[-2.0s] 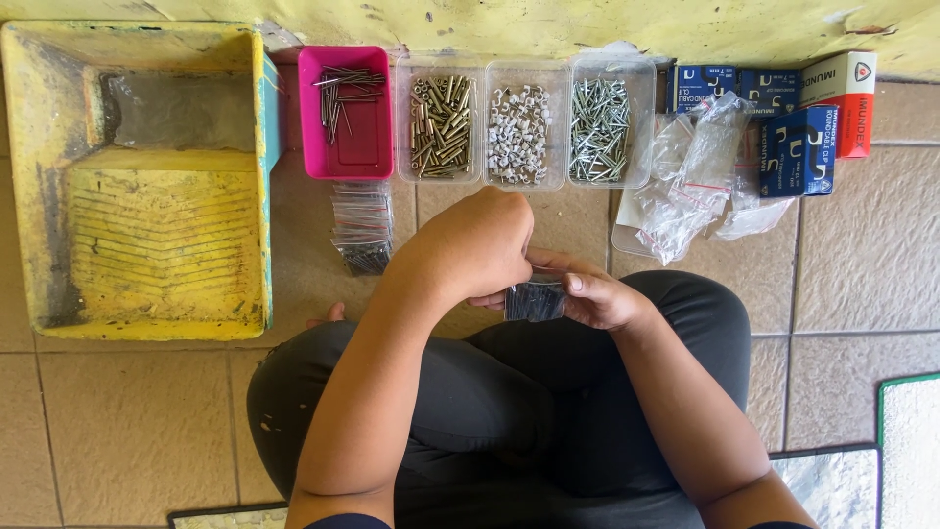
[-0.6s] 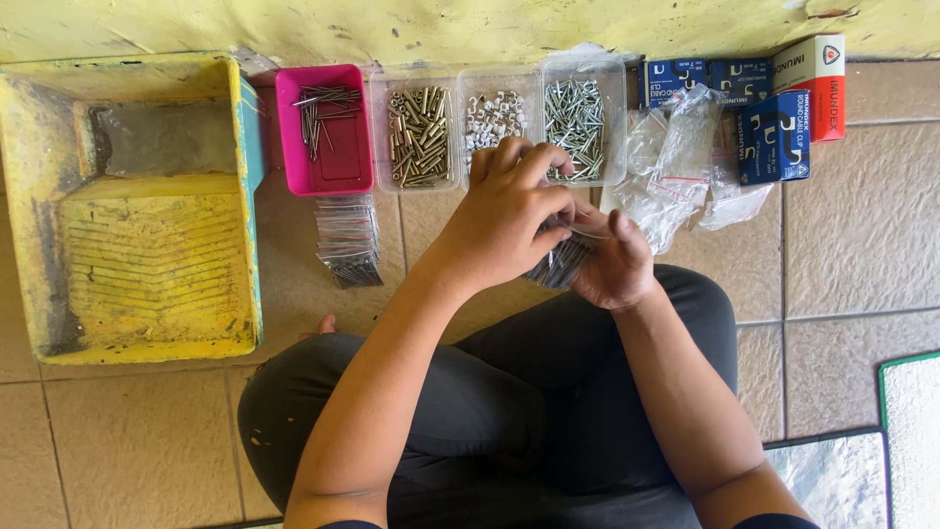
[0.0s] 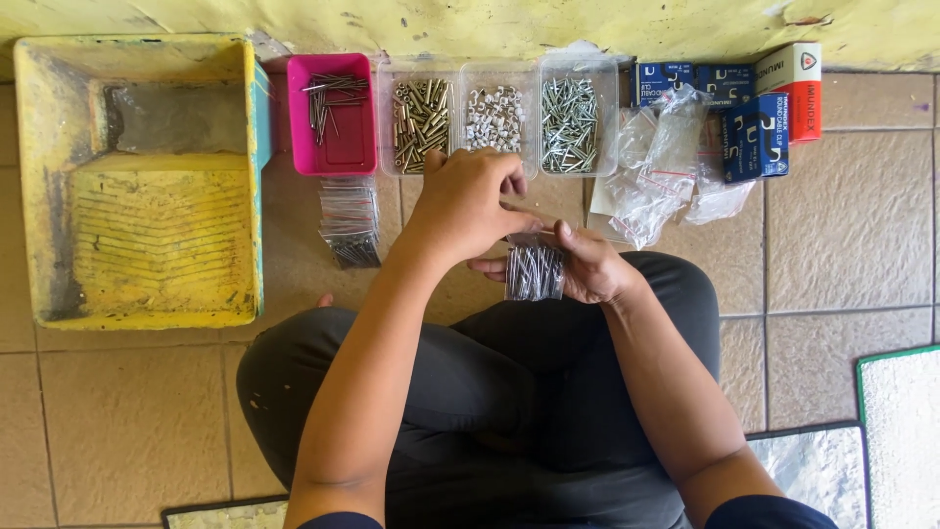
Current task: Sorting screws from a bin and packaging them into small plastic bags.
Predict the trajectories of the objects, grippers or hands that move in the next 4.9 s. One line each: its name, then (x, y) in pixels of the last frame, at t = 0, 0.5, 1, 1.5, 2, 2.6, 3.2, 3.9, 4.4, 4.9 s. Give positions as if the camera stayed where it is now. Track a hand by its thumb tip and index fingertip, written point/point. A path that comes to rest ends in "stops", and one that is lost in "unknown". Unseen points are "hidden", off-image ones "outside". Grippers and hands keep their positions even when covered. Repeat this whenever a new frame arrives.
small zip bag full of dark nails: (535, 270) (522, 260) (528, 251) (528, 249) (528, 246) (529, 239) (532, 226) (530, 225) (532, 217) (535, 218)
left hand: (539, 224)/(517, 201) (495, 225)/(486, 221) (515, 215)/(509, 212) (513, 212)/(508, 212) (517, 213)/(510, 212) (514, 204)/(509, 208) (504, 199)/(507, 199) (515, 204)/(515, 199) (518, 192)/(515, 190) (519, 195)/(518, 194)
right hand: (564, 222)/(502, 218) (551, 212)/(496, 197) (564, 203)/(510, 176) (555, 204)/(510, 189) (553, 205)/(510, 190) (557, 200)/(515, 185) (557, 185)/(527, 171) (555, 189)/(531, 183) (565, 185)/(561, 182) (568, 184)/(571, 192)

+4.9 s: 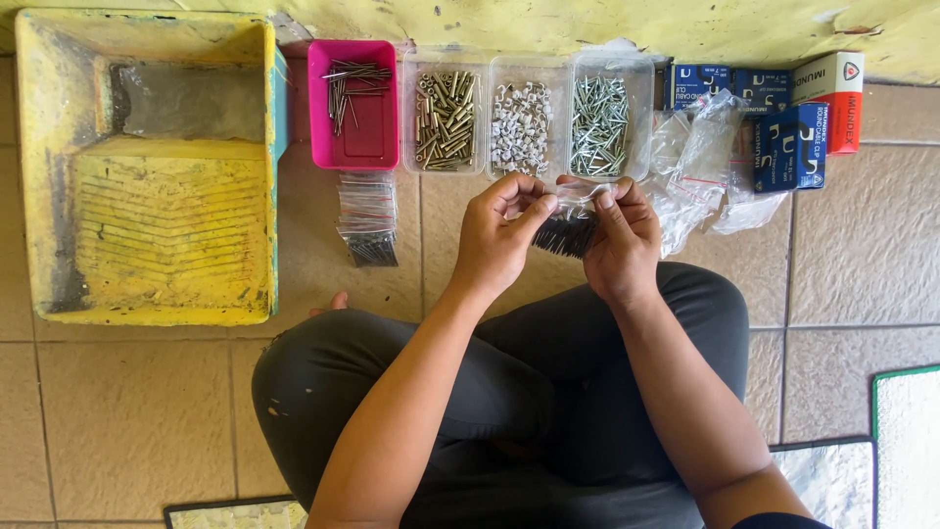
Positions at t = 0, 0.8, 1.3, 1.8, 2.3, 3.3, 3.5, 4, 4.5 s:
small zip bag full of dark nails: (568, 226) (568, 222) (563, 221) (516, 229) (355, 263) hidden hidden hidden hidden
left hand: (554, 201)/(551, 201) (549, 196)/(549, 191) (542, 191)/(543, 188) (497, 214)/(500, 210) (262, 176)/(270, 177) (243, 176)/(259, 175) (262, 180)/(271, 178) (378, 207)/(370, 201) (443, 224)/(433, 214)
right hand: (606, 192)/(609, 200) (611, 194)/(608, 197) (601, 198)/(602, 195) (547, 225)/(556, 206) (369, 258)/(365, 252) (355, 245)/(346, 218) (367, 244)/(359, 212) (419, 246)/(423, 187) (723, 204)/(734, 190)

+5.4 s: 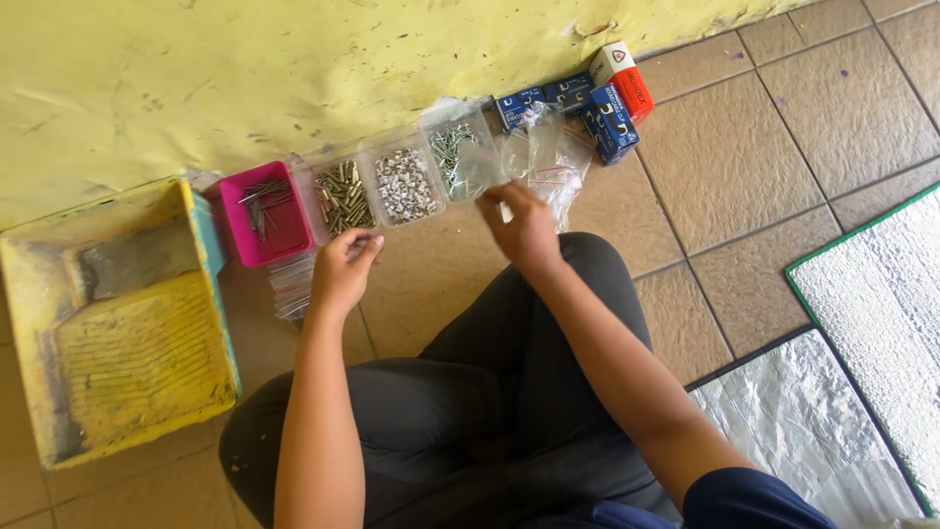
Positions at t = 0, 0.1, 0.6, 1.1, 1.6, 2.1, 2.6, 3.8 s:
small clear zip bag: (479, 173) (461, 208) (401, 284) (404, 300) (402, 295) (380, 320) (381, 360) (397, 306)
left hand: (381, 242)/(379, 237) (378, 242)/(380, 234) (393, 282)/(391, 275) (401, 312)/(392, 294) (384, 298)/(377, 293) (378, 339)/(372, 338) (366, 360)/(358, 361) (393, 299)/(401, 306)
right hand: (485, 201)/(483, 198) (451, 238)/(450, 231) (415, 285)/(419, 234) (415, 277)/(413, 259) (420, 281)/(415, 261) (402, 315)/(393, 300) (402, 353)/(393, 339) (395, 311)/(383, 292)

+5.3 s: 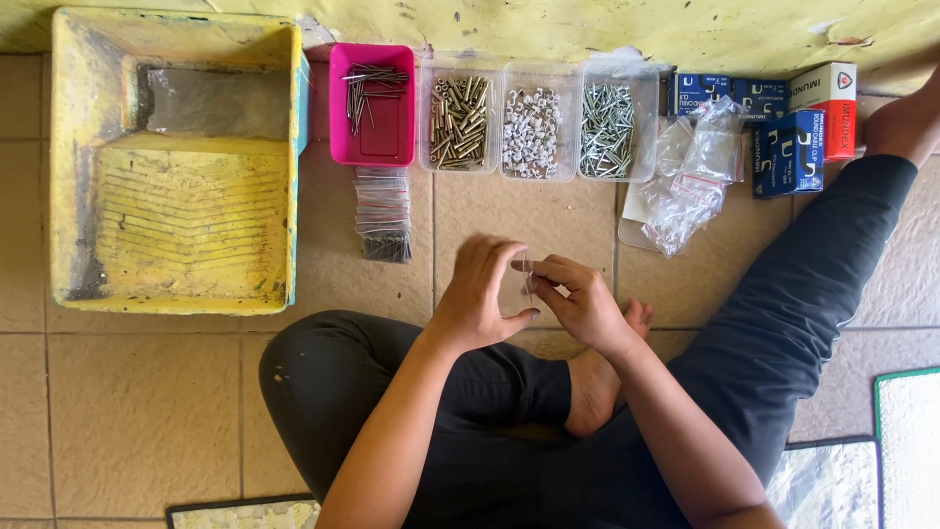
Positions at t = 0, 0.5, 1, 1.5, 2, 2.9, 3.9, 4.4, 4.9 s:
small clear zip bag: (526, 279) (526, 294) (529, 293) (529, 297) (536, 297) (527, 291) (538, 308) (543, 295) (556, 290)
left hand: (532, 311)/(529, 247) (531, 319)/(529, 265) (538, 316)/(535, 259) (526, 308)/(537, 263) (544, 321)/(542, 264) (555, 311)/(540, 248) (535, 304)/(532, 299) (478, 240)/(484, 230) (381, 97)/(378, 101)
right hand: (530, 283)/(518, 279) (534, 305)/(524, 277) (530, 289)/(528, 288) (526, 302)/(526, 282) (535, 305)/(534, 287) (489, 320)/(556, 233) (530, 341)/(515, 306) (520, 325)/(510, 300) (543, 319)/(524, 295)

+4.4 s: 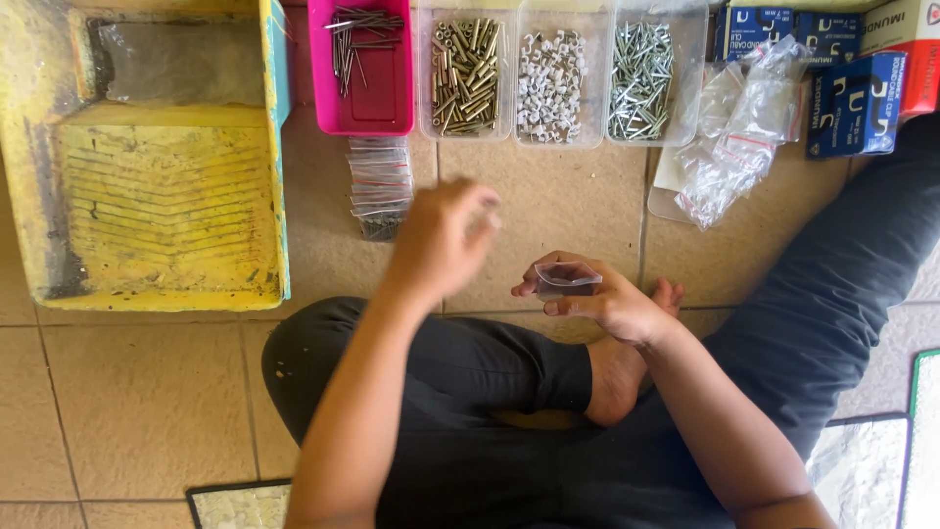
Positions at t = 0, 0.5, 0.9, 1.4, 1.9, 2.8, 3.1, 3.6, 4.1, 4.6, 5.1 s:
small clear zip bag: (566, 281) (580, 275) (582, 272) (568, 284) (572, 296) (598, 281) (602, 283) (603, 283) (601, 269) (605, 253) (602, 258)
first pinch of dark nails: hidden hidden hidden (413, 130) (568, 258) (573, 282) (576, 289) (571, 286) (569, 265) (577, 255) (571, 254)
left hand: (492, 213)/(498, 201) (375, 30)/(372, 35) (373, 38)/(378, 37) (420, 138)/(408, 86) (566, 255)/(573, 219) (577, 263)/(583, 261) (580, 269)/(580, 266) (535, 219)/(528, 214) (519, 207)/(509, 196) (507, 195)/(500, 183) (365, 73)/(353, 74)
right hand: (538, 315)/(527, 285) (564, 308)/(543, 279) (559, 304)/(542, 281) (544, 314)/(530, 291) (553, 321)/(542, 286) (589, 288)/(569, 263) (585, 287)/(563, 267) (606, 259)/(561, 240) (611, 240)/(567, 214) (608, 243)/(574, 216) (596, 247)/(566, 222)

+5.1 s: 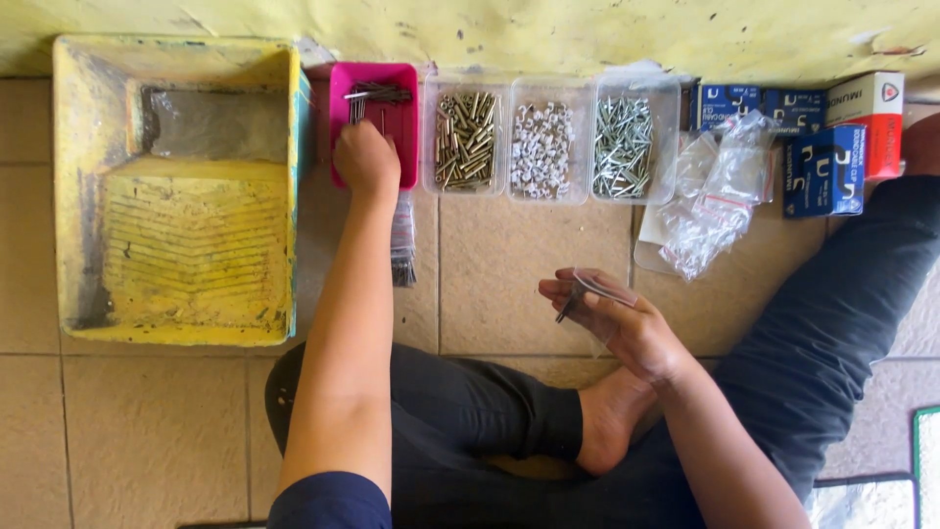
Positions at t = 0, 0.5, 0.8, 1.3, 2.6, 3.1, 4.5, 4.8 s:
small clear zip bag: (598, 309) (603, 301) (602, 302) (602, 303) (578, 346) (580, 346) (603, 346) (602, 340)
first pinch of dark nails: (568, 304) (576, 296) (574, 299) (577, 301) (552, 344) (552, 345) hidden hidden
second pinch of dark nails: hidden hidden hidden hidden (556, 294) (577, 300) (581, 346) (577, 343)
left hand: (384, 140)/(373, 141) (359, 126)/(361, 133) (361, 128)/(364, 138) (368, 130)/(370, 139) (557, 291)/(552, 266) (584, 303)/(586, 288) (597, 330)/(594, 291) (589, 326)/(582, 273)
right hand: (591, 299)/(564, 274) (594, 297)/(565, 272) (592, 299)/(564, 274) (592, 303)/(565, 276) (573, 333)/(546, 310) (581, 331)/(555, 310) (615, 312)/(566, 309) (627, 308)/(564, 297)

